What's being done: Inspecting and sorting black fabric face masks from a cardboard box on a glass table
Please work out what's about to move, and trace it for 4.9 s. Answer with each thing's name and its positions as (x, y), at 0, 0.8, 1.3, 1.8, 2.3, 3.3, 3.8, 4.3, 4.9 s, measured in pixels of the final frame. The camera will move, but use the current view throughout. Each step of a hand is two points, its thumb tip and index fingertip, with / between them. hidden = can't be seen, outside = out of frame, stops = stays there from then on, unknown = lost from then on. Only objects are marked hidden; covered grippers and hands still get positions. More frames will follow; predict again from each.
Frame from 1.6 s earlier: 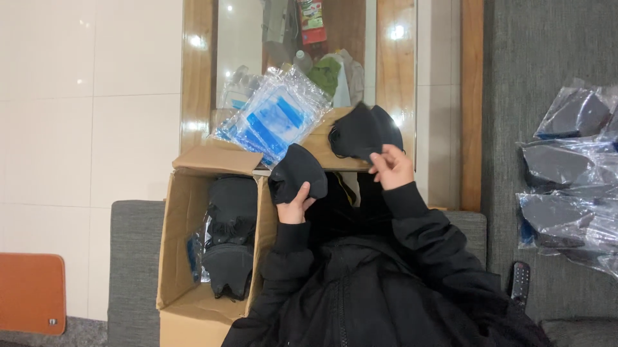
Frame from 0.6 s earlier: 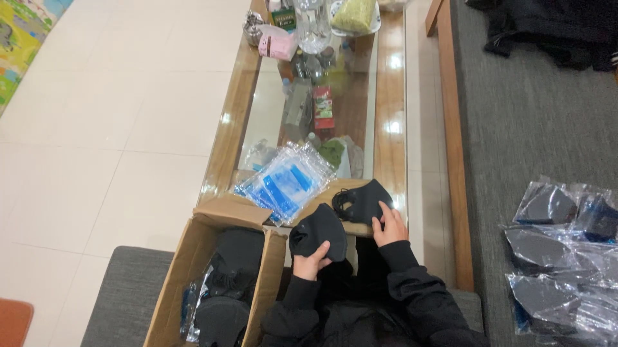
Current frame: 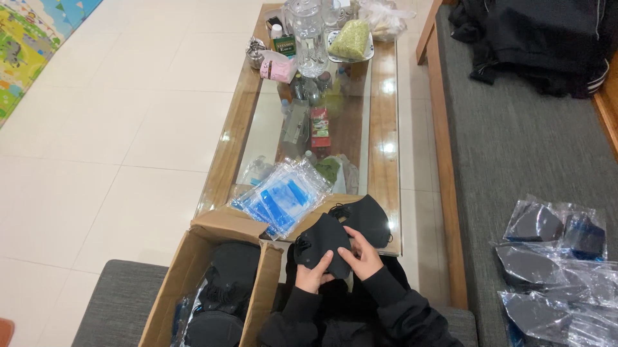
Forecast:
stack of black face masks: (322, 245) (331, 253) (332, 259) (311, 251) (313, 247) (292, 240) (292, 244) (304, 244) (315, 244)
black fabric face mask: hidden hidden hidden (320, 243) (322, 240) (338, 221) (350, 216) (361, 217) (358, 217)
left hand: (329, 253)/(315, 244) (341, 264)/(336, 252) (341, 266)/(335, 255) (326, 257)/(320, 249) (328, 256)/(319, 243) (305, 247)/(287, 243) (306, 249)/(288, 244) (315, 251)/(295, 247) (327, 251)/(303, 243)
right hand: (340, 249)/(344, 225) (348, 240)/(348, 222) (347, 238)/(345, 235) (333, 258)/(334, 252) (342, 251)/(341, 246) (354, 236)/(353, 232) (361, 237)/(362, 229) (374, 234)/(381, 224) (362, 233)/(368, 211)

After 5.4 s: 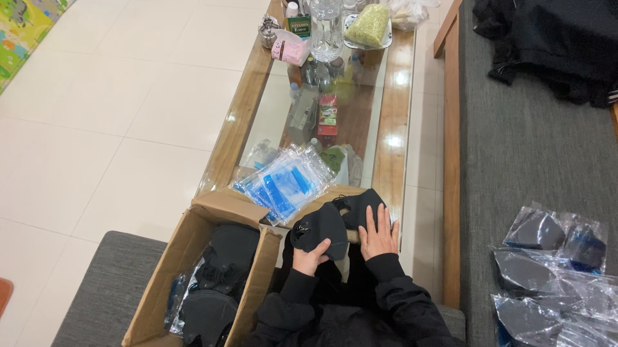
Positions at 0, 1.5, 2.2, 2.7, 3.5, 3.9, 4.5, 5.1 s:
stack of black face masks: (320, 231) (332, 245) (314, 238) (315, 234) (295, 226) (300, 229) (312, 230) (325, 233)
black fabric face mask: hidden hidden (323, 233) (325, 226) (352, 206) (365, 206) (363, 210) (369, 209)
left hand: (331, 238)/(308, 230) (344, 252)/(333, 242) (331, 241)/(320, 234) (335, 242)/(317, 231) (307, 234)/(288, 233) (311, 239)/(289, 235) (325, 239)/(303, 231) (339, 243)/(322, 233)
right hand: (360, 226)/(368, 207) (350, 226)/(351, 214) (337, 237)/(338, 234) (344, 236)/(340, 231) (363, 219)/(364, 212) (373, 221)/(380, 212) (374, 223)/(381, 210) (355, 221)/(357, 206)

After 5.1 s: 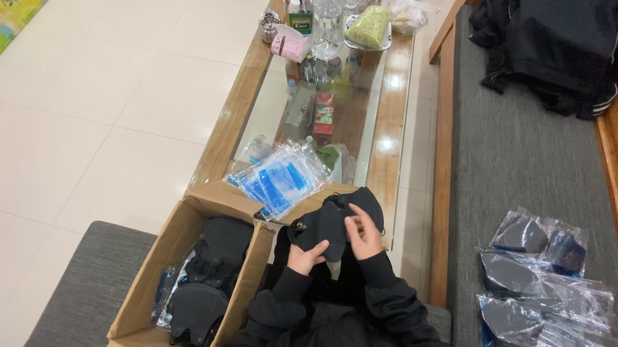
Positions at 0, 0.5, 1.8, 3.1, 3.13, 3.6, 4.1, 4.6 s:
stack of black face masks: (318, 230) (321, 235) (303, 228) (287, 224) (287, 225) (302, 227) (308, 229) (311, 228)
black fabric face mask: hidden hidden (316, 222) (364, 204) (364, 205) (359, 208) stops
left hand: (331, 240)/(314, 230) (335, 243)/(320, 232) (319, 234)/(302, 226) (299, 236)/(283, 230) (300, 237)/(284, 232) (312, 238)/(295, 233) (319, 240)/(300, 231) (321, 237)/(301, 231)
right hand: (348, 219)/(351, 205) (340, 228)/(346, 208) (329, 237)/(328, 234) (367, 220)/(367, 219) (367, 220)/(367, 219) (368, 222)/(377, 214) (370, 224)/(378, 211) (369, 223)/(379, 209)

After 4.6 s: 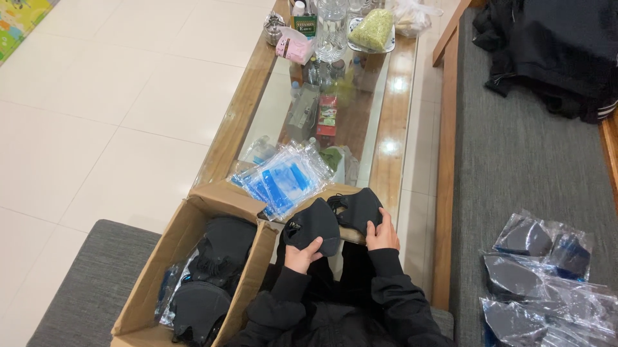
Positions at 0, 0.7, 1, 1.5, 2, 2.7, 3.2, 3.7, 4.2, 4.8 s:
stack of black face masks: (313, 227) (319, 228) (320, 228) (327, 241) (327, 243) (309, 226) (310, 226) (311, 227) (312, 227) (290, 225)
left hand: (323, 236)/(303, 230) (334, 235)/(315, 226) (332, 238)/(316, 227) (337, 248)/(329, 238) (335, 250)/(330, 239) (323, 234)/(309, 227) (327, 236)/(309, 225) (327, 236)/(308, 225) (330, 239)/(314, 226) (307, 237)/(293, 231)
right hand: (371, 222)/(381, 209) (336, 229)/(344, 214) (336, 231)/(340, 215) (347, 224)/(349, 208) (348, 222)/(349, 220) (330, 237)/(331, 233) (336, 235)/(334, 228) (336, 236)/(337, 231) (340, 233)/(339, 230) (344, 226)/(348, 221)

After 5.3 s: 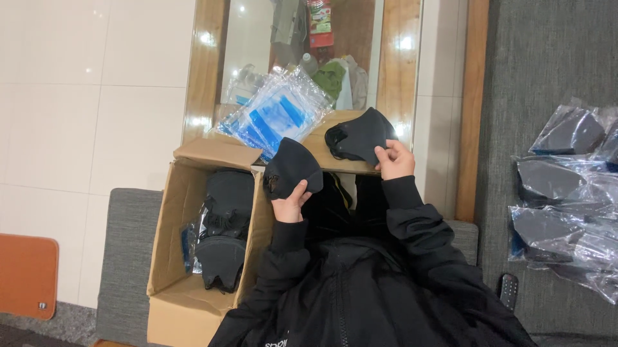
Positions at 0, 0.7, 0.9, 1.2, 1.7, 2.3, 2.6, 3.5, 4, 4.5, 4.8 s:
stack of black face masks: (293, 170) (311, 167) (314, 168) (315, 168) (319, 171) (331, 185) (332, 189) (313, 174) (309, 181) (309, 172) (314, 174)
black fabric face mask: hidden hidden hidden hidden hidden hidden hidden (311, 174) (315, 172) (371, 135) (368, 135)
left hand: (309, 181)/(291, 177) (327, 179)/(304, 170) (330, 179)/(308, 170) (333, 181)/(307, 169) (332, 181)/(317, 170) (342, 187)/(337, 180) (343, 192)/(339, 187) (335, 181)/(320, 169) (326, 184)/(317, 182) (322, 184)/(311, 181) (325, 182)/(314, 177)
right hand: (379, 148)/(380, 144) (379, 151)/(381, 135) (378, 149)/(381, 133) (370, 149)/(372, 136) (343, 172)/(346, 149) (345, 168)/(348, 141) (349, 163)/(348, 158) (337, 179)/(335, 173) (340, 176)/(335, 170) (381, 150)/(387, 144) (380, 150)/(392, 131)

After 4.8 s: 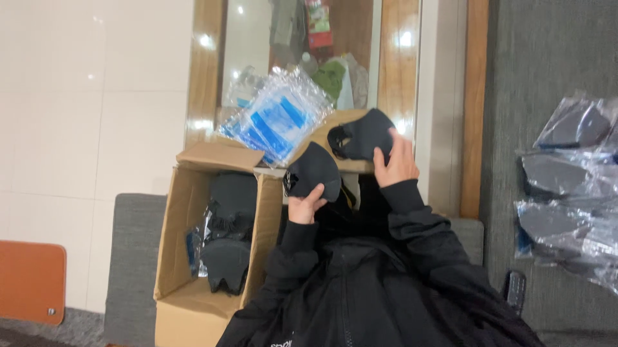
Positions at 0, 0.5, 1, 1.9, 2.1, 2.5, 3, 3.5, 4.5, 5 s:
stack of black face masks: (313, 173) (321, 171) (325, 169) (340, 180) (341, 182) (342, 189) (337, 187) (324, 175) (318, 176) (319, 177)
black fabric face mask: (365, 135) (364, 143) (358, 156) stops
left hand: (325, 182)/(314, 177) (334, 181)/(322, 174) (339, 180)/(326, 174) (349, 189)/(341, 180) (350, 190)/(344, 181) (351, 193)/(347, 189) (346, 189)/(342, 186) (338, 180)/(332, 180) (337, 179)/(328, 173) (337, 178)/(328, 173)
right hand: (378, 149)/(390, 130) (374, 151)/(379, 135) (347, 167)/(348, 151) (350, 167)/(354, 140) (351, 168)/(354, 143) (351, 164)/(354, 156) (350, 169)/(351, 161) (344, 178)/(340, 169) (341, 182)/(338, 174) (339, 184)/(337, 176)

